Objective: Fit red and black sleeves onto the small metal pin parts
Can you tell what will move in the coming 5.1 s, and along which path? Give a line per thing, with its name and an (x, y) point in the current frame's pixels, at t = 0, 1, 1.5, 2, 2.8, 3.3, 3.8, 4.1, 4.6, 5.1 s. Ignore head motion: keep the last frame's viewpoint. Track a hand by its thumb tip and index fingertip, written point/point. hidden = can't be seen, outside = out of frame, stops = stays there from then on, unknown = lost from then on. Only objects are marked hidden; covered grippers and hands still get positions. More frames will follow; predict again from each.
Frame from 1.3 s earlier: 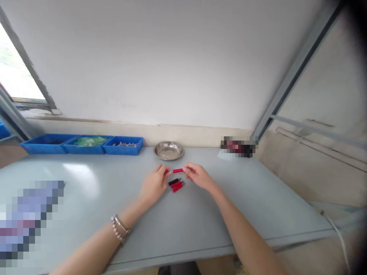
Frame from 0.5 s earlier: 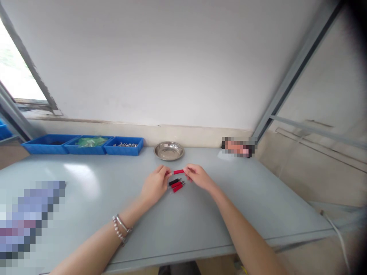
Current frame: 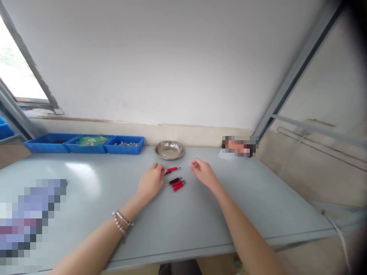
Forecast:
pen barrel with black sleeve: hidden (165, 167) (163, 166) (167, 167) (176, 170) stops
left hand: (163, 171)/(164, 173) (163, 175)/(163, 175) (158, 170)/(159, 168) (160, 169)/(161, 169) (167, 172)/(169, 172) stops
right hand: (191, 165)/(192, 168) (199, 173)/(199, 172) (200, 174)/(196, 174) (199, 173)/(196, 173) (190, 168)/(189, 167) (185, 166)/(185, 168) (184, 166)/(185, 168) (183, 167)/(184, 169) stops

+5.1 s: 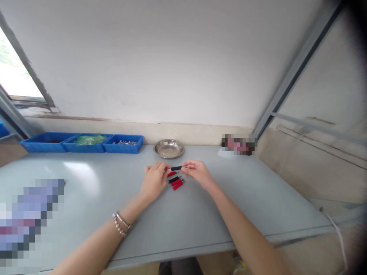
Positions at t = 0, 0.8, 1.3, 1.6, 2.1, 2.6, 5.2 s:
right hand: (182, 169)/(182, 167) (181, 166)/(184, 171) (183, 165)/(186, 175) (182, 165)/(186, 176) (182, 167)/(183, 174) (183, 165)/(186, 175) (238, 144)/(240, 143)

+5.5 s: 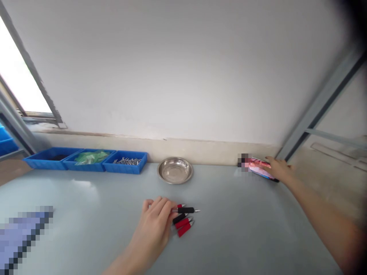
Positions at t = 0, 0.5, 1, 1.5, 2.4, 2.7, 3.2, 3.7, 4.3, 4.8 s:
pen barrel with black sleeve: (185, 210) (183, 206) (180, 202) (183, 206) (182, 204) (183, 206) (182, 203) (184, 204) stops
left hand: (174, 212)/(178, 214) (173, 207)/(175, 210) (171, 204)/(173, 207) (172, 208)/(175, 209) (172, 206)/(174, 207) (173, 208)/(175, 208) (171, 206)/(174, 206) (172, 206)/(175, 206) (172, 206)/(175, 206) (173, 208)/(175, 209)
right hand: (260, 164)/(266, 159) (213, 182)/(209, 178) (191, 202)/(193, 211) (192, 201)/(195, 217) (191, 204)/(194, 215) (192, 202)/(197, 219) (191, 204)/(194, 213) (193, 202)/(195, 216) (193, 202)/(197, 217) (194, 201)/(198, 221)

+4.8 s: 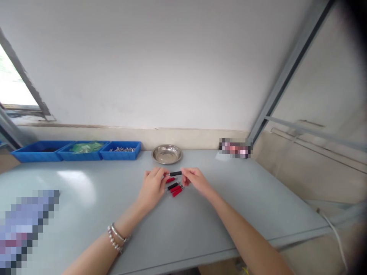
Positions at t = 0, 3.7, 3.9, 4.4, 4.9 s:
right hand: (182, 168)/(185, 182) (243, 154)/(241, 145) (244, 155)/(242, 145) (242, 145)/(240, 144) (244, 146)/(241, 146)

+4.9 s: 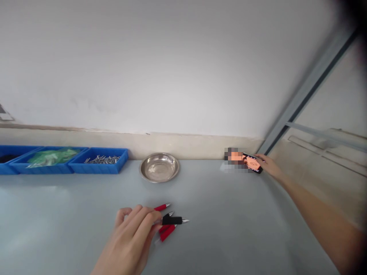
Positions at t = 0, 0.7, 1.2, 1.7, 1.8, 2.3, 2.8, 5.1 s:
right hand: (257, 159)/(253, 157) (257, 170)/(252, 155) (254, 168)/(252, 156) unknown

